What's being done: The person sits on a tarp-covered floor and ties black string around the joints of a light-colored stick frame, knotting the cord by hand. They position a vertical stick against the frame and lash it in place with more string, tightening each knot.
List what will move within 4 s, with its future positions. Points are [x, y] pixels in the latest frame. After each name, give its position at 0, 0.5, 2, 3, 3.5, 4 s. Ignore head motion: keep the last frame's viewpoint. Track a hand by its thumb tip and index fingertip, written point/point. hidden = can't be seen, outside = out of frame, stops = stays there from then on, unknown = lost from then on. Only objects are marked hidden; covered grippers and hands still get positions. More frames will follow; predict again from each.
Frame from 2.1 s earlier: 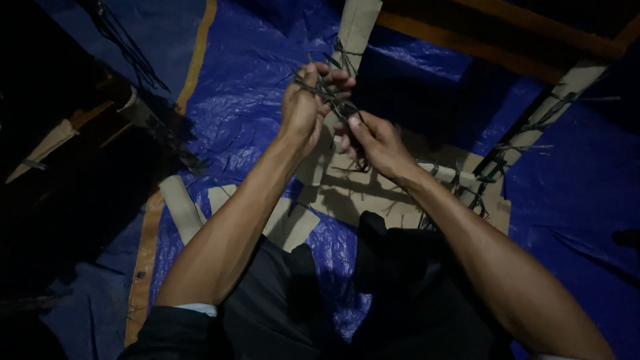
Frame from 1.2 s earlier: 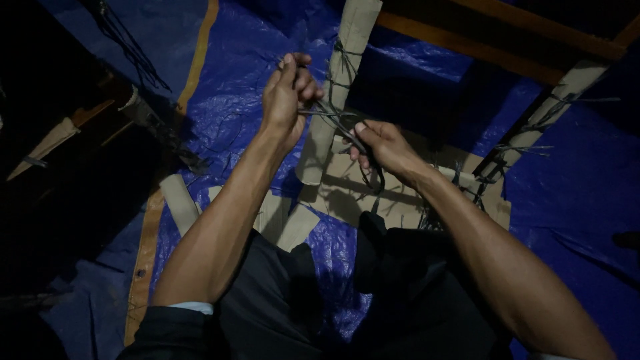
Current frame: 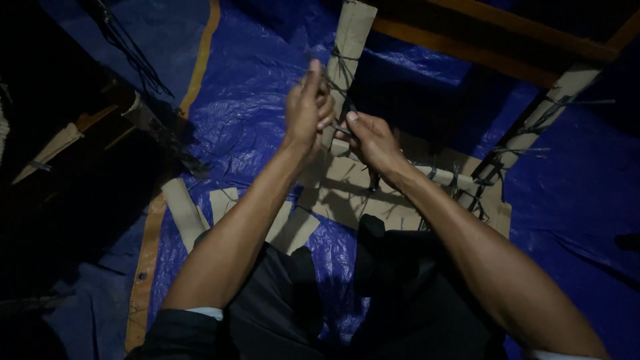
bundle of black strings: [352, 125] [376, 125] [407, 116] [383, 129] [397, 116] [402, 139]
black string piece: hidden hidden hidden hidden [323, 96] [261, 102]
left hand: [314, 64]/[319, 93] [268, 62]/[271, 78] [325, 131]/[302, 145] [374, 114]/[374, 127] [313, 70]/[336, 81] [260, 76]/[274, 87]
right hand: [351, 112]/[344, 131] [376, 102]/[368, 125] [422, 82]/[411, 106] [385, 98]/[375, 117] [402, 93]/[385, 107] [411, 102]/[397, 110]

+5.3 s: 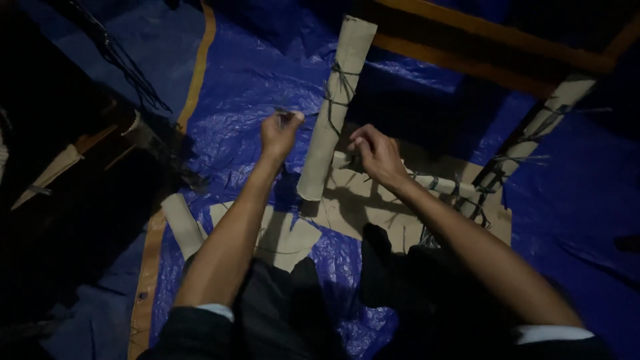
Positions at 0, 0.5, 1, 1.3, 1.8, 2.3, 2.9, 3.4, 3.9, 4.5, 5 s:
black string piece: [292, 116] [317, 131] [312, 132] [319, 136] [322, 131] [319, 125] [321, 119] [322, 131] [327, 125] stops
left hand: [300, 114]/[299, 116] [307, 123]/[303, 123] [300, 126]/[299, 125] [319, 145]/[317, 143] [323, 134]/[324, 134] [300, 117]/[308, 109] [318, 125]/[315, 123] [317, 130]/[320, 123] [324, 128]/[315, 131] [322, 120]/[327, 127] [313, 112]/[312, 117]
right hand: [362, 137]/[356, 134] [353, 141]/[336, 129] [339, 135]/[340, 129] [334, 130]/[336, 124] [328, 136]/[322, 121] [328, 124]/[334, 132] [328, 121]/[330, 123] [328, 140]/[327, 133] [332, 138]/[336, 131] [332, 133]/[332, 126] [355, 148]/[350, 136]

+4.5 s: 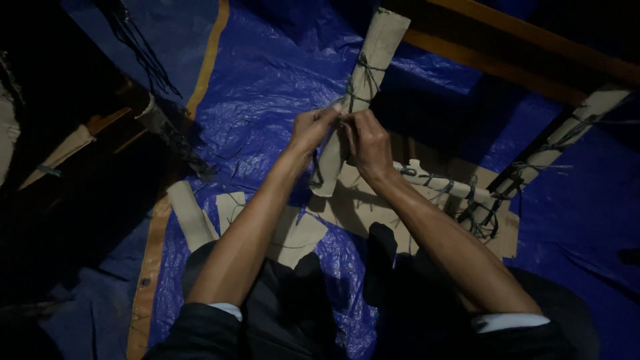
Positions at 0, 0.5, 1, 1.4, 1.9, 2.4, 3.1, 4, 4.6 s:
black string piece: [340, 117] [339, 118] [336, 114] [325, 113] [329, 115] [331, 116] [334, 114] stops
left hand: [335, 111]/[339, 119] [326, 103]/[325, 109] [322, 108]/[327, 112] [329, 117]/[330, 119] [279, 96]/[288, 103] [331, 120]/[328, 116] [338, 124]/[338, 117] [338, 118]/[338, 110] [339, 125]/[338, 117]
right hand: [346, 126]/[348, 119] [368, 142]/[364, 130] [350, 115]/[351, 111] [341, 112]/[343, 110] [340, 120]/[344, 118] [344, 115]/[351, 120] [342, 120]/[349, 123] [349, 134]/[349, 117] [347, 131]/[350, 121]

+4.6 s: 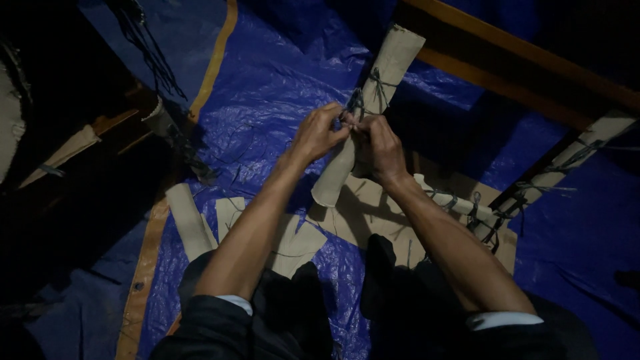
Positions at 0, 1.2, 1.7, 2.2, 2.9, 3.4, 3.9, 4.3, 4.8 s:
black string piece: hidden [317, 158] [318, 141] [317, 143] [356, 149] [413, 142] [368, 148] [327, 133] [335, 154]
left hand: [350, 130]/[350, 121] [309, 96]/[314, 111] [288, 87]/[301, 99] [299, 108]/[313, 118] [248, 102]/[263, 107] [294, 162]/[285, 151] [339, 135]/[343, 127] [318, 135]/[312, 133] [331, 146]/[329, 152]
right hand: [359, 136]/[362, 126] [341, 158]/[346, 150] [330, 161]/[324, 166] [334, 162]/[330, 163] [372, 153]/[368, 159] [425, 136]/[422, 139] [370, 147]/[370, 140] [378, 161]/[374, 150] [350, 172]/[344, 155]

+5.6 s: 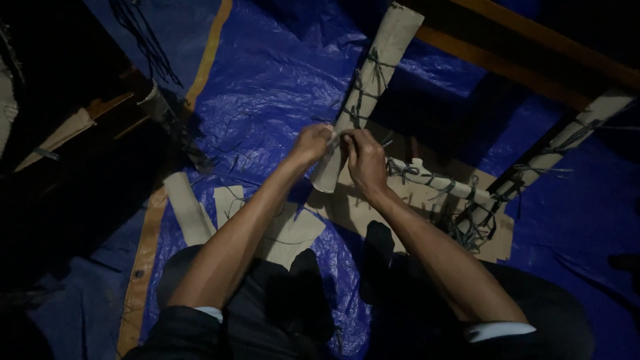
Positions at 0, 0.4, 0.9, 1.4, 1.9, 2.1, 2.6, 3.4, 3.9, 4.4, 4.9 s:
left hand: [328, 130]/[333, 141] [336, 148]/[336, 152] [323, 123]/[331, 118] [336, 133]/[331, 136] [331, 126]/[334, 133] [327, 121]/[329, 126] [325, 114]/[323, 116] [343, 129]/[336, 130] [333, 133]/[331, 125] [336, 140]/[331, 138] [330, 131]/[335, 120]
right hand: [346, 141]/[342, 136] [344, 138]/[344, 133] [340, 136]/[341, 138] [348, 145]/[344, 136] [345, 145]/[347, 139] [349, 147]/[352, 147] [355, 151]/[357, 155] [350, 136]/[350, 128] [347, 138]/[346, 134] stops

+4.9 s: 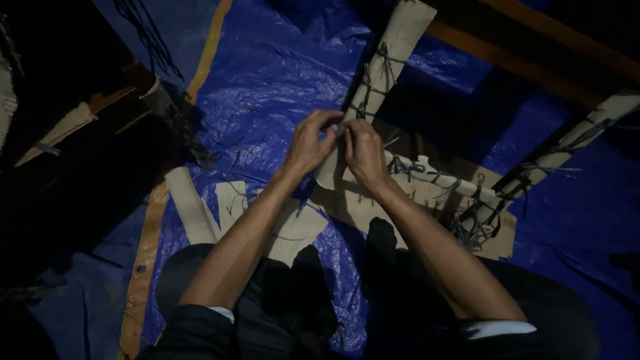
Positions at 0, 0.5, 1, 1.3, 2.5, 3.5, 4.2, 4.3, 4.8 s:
left hand: [335, 125]/[340, 114] [337, 129]/[336, 124] [329, 124]/[334, 118] [340, 134]/[341, 127] [339, 131]/[349, 122] [343, 135]/[343, 127] [342, 126]/[339, 122] stops
right hand: [348, 130]/[346, 126] [349, 128]/[346, 124] [349, 129]/[344, 126] [350, 132]/[345, 128] [353, 134]/[354, 128] [357, 138]/[354, 129] [349, 142]/[355, 134] stops

